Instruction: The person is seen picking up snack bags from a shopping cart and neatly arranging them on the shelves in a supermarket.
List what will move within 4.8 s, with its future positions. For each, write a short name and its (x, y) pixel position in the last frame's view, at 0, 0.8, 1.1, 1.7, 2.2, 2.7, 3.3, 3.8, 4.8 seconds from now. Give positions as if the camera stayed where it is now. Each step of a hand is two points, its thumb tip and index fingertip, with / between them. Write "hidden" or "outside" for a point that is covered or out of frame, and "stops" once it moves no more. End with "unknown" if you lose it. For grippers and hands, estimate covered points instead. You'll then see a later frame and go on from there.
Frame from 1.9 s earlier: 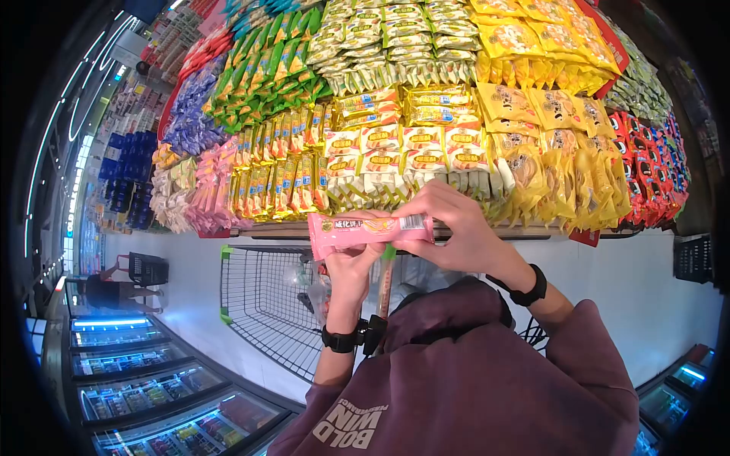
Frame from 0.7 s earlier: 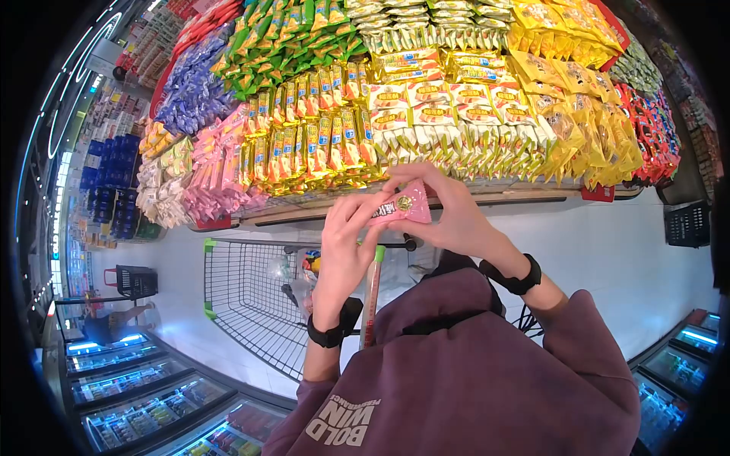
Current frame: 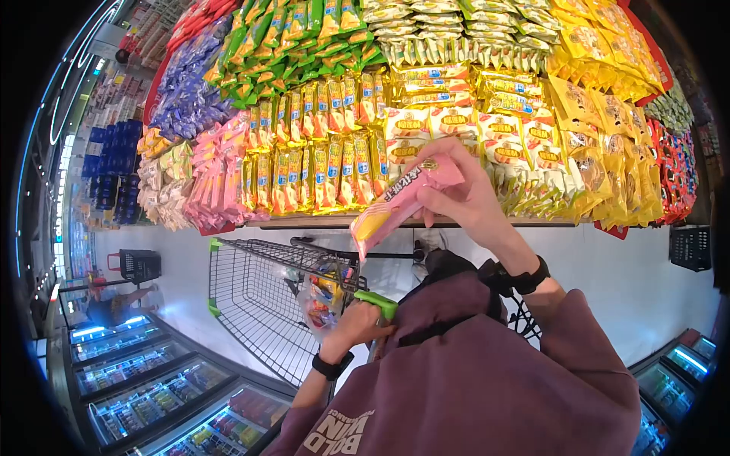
pink wafer biscuit packet: (401, 198) (434, 161) (365, 177) (266, 207) (229, 231) (227, 213) (224, 203) (205, 184) (203, 198)
wire shopping cart with green trim: (285, 303) (276, 269) (248, 272) (213, 272) (205, 279) (203, 269) (203, 269) (203, 269) (187, 269)
left hand: (391, 330)/(381, 318) (372, 294)/(351, 290) (339, 285)/(319, 286) (291, 270)/(278, 272) (271, 260)/(265, 264) (230, 232)/(223, 195) (221, 209)/(213, 168) (201, 190)/(189, 168) (249, 259)/(242, 251)
right hand: (419, 196)/(419, 155) (439, 154)/(422, 143) (360, 176)/(355, 164) (258, 201)/(267, 198) (221, 239)/(224, 216) (216, 189)/(220, 199) (213, 173)/(222, 213) (211, 197)/(213, 176) (206, 209)/(210, 190)

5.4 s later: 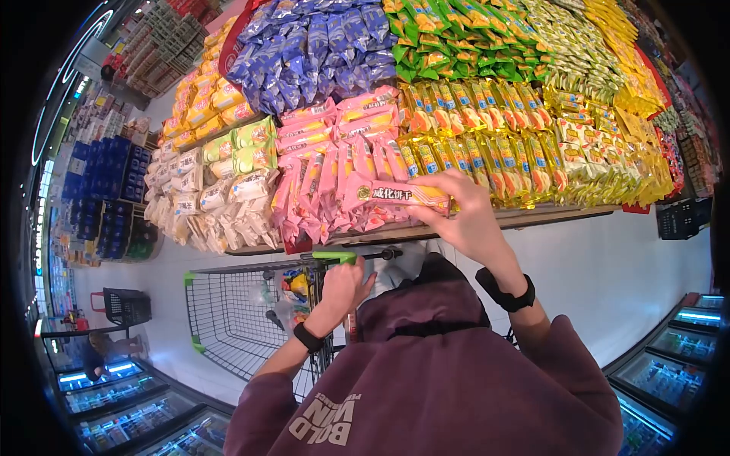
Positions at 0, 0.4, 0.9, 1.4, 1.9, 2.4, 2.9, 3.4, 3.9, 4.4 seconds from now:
pink wafer biscuit packet: (398, 195) (414, 178) (401, 174) (413, 159) (417, 152) (431, 136) (432, 139) (421, 139) (428, 146) (430, 144)
left hand: (372, 277)/(357, 271) (394, 220)/(385, 197) (409, 187)/(394, 173) (426, 174)/(401, 151) (408, 154)/(392, 144) (439, 149)/(429, 136) (445, 156)/(421, 130) (422, 150)/(416, 144) (422, 146)/(404, 137) (422, 144)/(402, 133)
right hand: (413, 213)/(419, 181) (430, 198)/(434, 167) (429, 194)/(425, 163) (441, 172)/(440, 142) (445, 164)/(445, 129) (464, 150)/(463, 123) (463, 145)/(463, 116) (453, 146)/(453, 118) (451, 165)/(455, 127) (455, 163)/(462, 120)

